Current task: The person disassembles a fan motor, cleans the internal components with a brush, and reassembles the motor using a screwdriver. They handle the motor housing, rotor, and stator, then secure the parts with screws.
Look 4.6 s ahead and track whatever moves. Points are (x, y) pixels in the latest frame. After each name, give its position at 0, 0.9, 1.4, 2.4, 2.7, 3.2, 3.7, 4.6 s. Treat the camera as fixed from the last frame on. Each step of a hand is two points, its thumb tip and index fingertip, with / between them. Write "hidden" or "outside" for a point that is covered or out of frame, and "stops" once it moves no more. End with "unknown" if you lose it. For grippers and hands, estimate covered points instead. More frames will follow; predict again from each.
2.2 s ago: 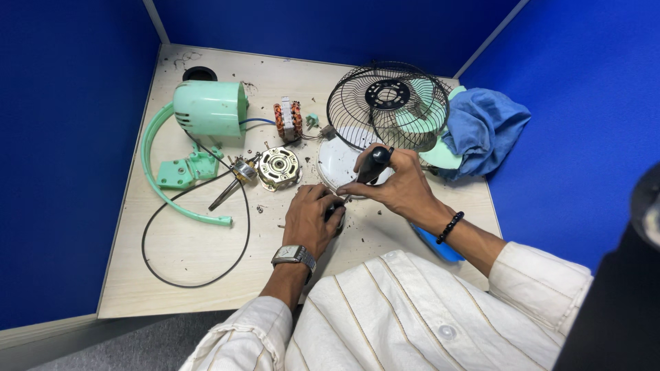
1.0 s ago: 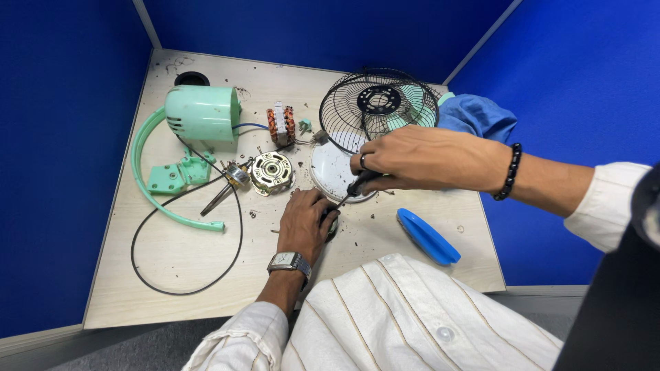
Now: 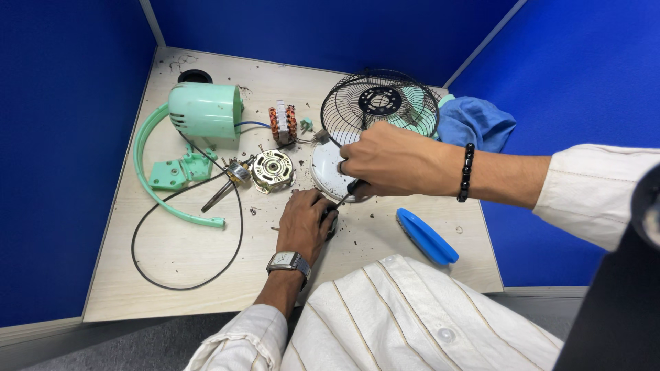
black-handled screwdriver: (354, 189) (349, 192) (344, 196) (347, 188) (384, 160) (374, 187) (360, 178) (326, 192)
metal motor housing cup: (329, 222) (328, 221) (328, 222) (313, 214) (314, 219) (316, 213) (308, 212) (303, 212)
left hand: (333, 214)/(329, 204) (332, 216)/(328, 206) (332, 217)/(327, 206) (332, 233)/(315, 196) (317, 242)/(310, 204) (318, 238)/(303, 200) (303, 234)/(303, 197) (310, 230)/(307, 194)
right hand: (355, 187)/(365, 170) (363, 180)/(340, 171) (353, 186)/(352, 180) (353, 193)/(366, 174) (381, 191)/(405, 184) (377, 218)/(391, 209) (346, 215)/(367, 207) (314, 226)/(332, 218)

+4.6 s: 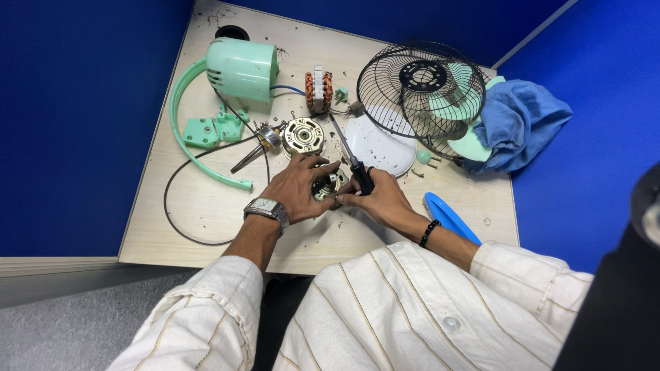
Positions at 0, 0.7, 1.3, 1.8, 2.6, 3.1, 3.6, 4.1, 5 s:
black-handled screwdriver: (356, 165) (351, 164) (351, 159) (358, 159) (385, 162) (378, 159) (372, 157) (367, 155) (365, 158)
left hand: (335, 202)/(335, 165) (332, 193)/(336, 165) (331, 198)/(334, 170) (326, 207)/(330, 174) (340, 193)/(331, 178) (341, 193)/(334, 176) stops
right hand: (340, 199)/(359, 193) (341, 204)/(352, 195) (340, 205)/(349, 196) (342, 200)/(353, 189) (400, 172)/(398, 151) (388, 165)/(385, 147) (383, 164)/(385, 144) (371, 158)/(386, 142) (376, 149)/(390, 139)

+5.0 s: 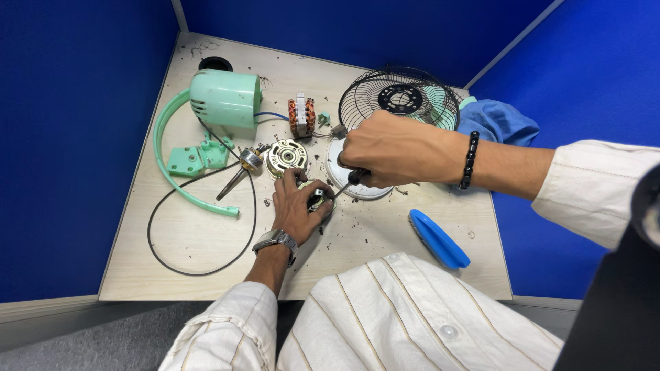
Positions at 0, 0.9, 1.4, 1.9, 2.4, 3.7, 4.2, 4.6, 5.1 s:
right hand: (364, 170)/(376, 160) (361, 165)/(366, 157) (349, 167)/(365, 158) (350, 174)/(363, 160) (339, 180)/(357, 159) (344, 168)/(339, 152) (351, 179)/(376, 150) (349, 183)/(365, 152) (376, 175)/(334, 154)

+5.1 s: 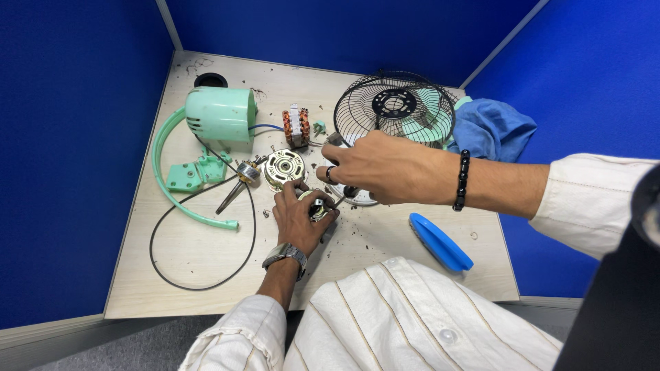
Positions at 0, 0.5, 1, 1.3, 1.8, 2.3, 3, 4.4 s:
black-handled screwdriver: (350, 192) (344, 192) (343, 192) (346, 194) (338, 205) (336, 203) (410, 183) (454, 203)
left hand: (337, 217)/(328, 206) (338, 225)/(326, 204) (337, 232)/(322, 199) (337, 231)/(321, 197) (338, 234)/(319, 195) (337, 233)/(317, 195) (343, 222)/(309, 182) (333, 231)/(294, 177)
right hand: (370, 183)/(328, 165) (353, 175)/(354, 172) (357, 173)/(357, 170) (355, 186)/(347, 172) (351, 195)/(360, 178) (348, 192)/(359, 179) (407, 190)/(420, 208) (456, 213)/(457, 199)

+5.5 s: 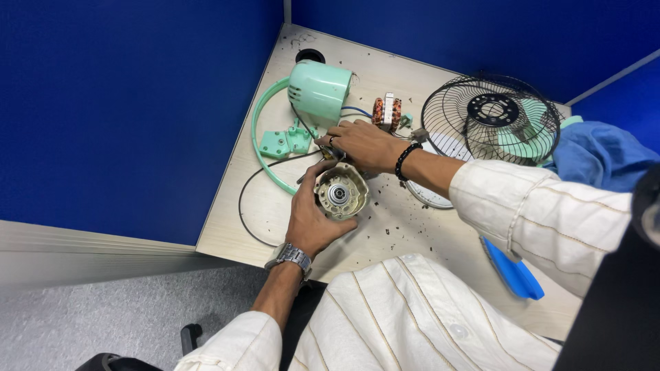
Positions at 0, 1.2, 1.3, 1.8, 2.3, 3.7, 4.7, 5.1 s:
metal motor housing cup: (340, 193) (406, 173) (408, 172) (407, 171) (409, 180) (412, 185) (362, 193) (366, 193)
rotor with steel shaft: (331, 148) (424, 155) (423, 155) (421, 156) (418, 163) (419, 165) (360, 180) (370, 180)
copper-wound stator: (387, 111) (387, 111) (387, 111) (387, 111) (387, 111) (387, 111) (383, 109) (392, 97)
left hand: (355, 219)/(332, 163) (423, 201)/(399, 140) (425, 199)/(398, 139) (428, 198)/(401, 137) (427, 202)/(408, 154) (430, 203)/(404, 151) (387, 208)/(351, 171) (393, 212)/(364, 173)
right hand: (350, 166)/(321, 139) (426, 161)/(421, 145) (423, 163)/(418, 147) (419, 165)/(415, 148) (417, 165)/(415, 155) (408, 169)/(422, 169) (376, 134)/(386, 73) (375, 119)/(393, 75)

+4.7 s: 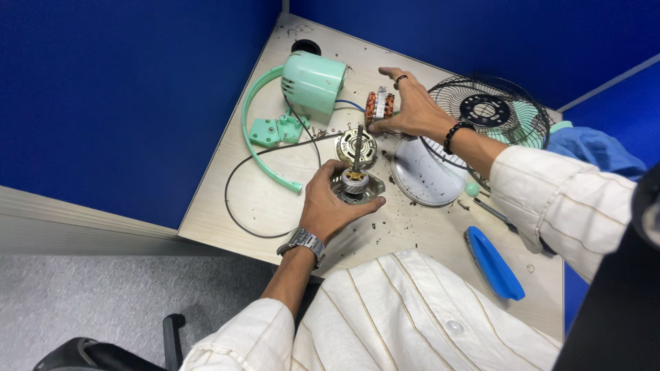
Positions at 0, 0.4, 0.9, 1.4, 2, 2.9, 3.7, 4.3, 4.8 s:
metal motor housing cup: (357, 189) (361, 189) (376, 179) (377, 181) (386, 169) (388, 169) (369, 162) (375, 165) (377, 164)
rotor with steel shaft: (355, 176) (365, 176) (384, 169) (387, 172) (387, 160) (397, 156) (383, 155) (382, 160) hidden
copper-wound stator: (379, 108) (389, 98) (438, 119) (451, 118) (404, 149) (410, 139) (444, 128) (402, 155) (394, 154)
mint green plastic motor cover: (312, 83) (312, 83) (341, 107) (348, 101) (343, 98) (335, 95) (352, 103) (339, 110) (341, 111)
left hand: (381, 203)/(347, 167) (387, 208)/(360, 169) (403, 200)/(373, 163) (404, 205)/(377, 171) (412, 185)/(375, 142) (421, 177)/(373, 128) (391, 189)/(367, 137) (398, 195)/(369, 123) (405, 191)/(375, 134)
right hand: (371, 133)/(384, 74) (371, 118)/(391, 76) (435, 125)/(443, 97) (462, 83)/(441, 104) (419, 134)/(404, 129) (403, 155)/(430, 129) (440, 161)/(448, 93) (401, 192)/(383, 123) (396, 199)/(371, 125)

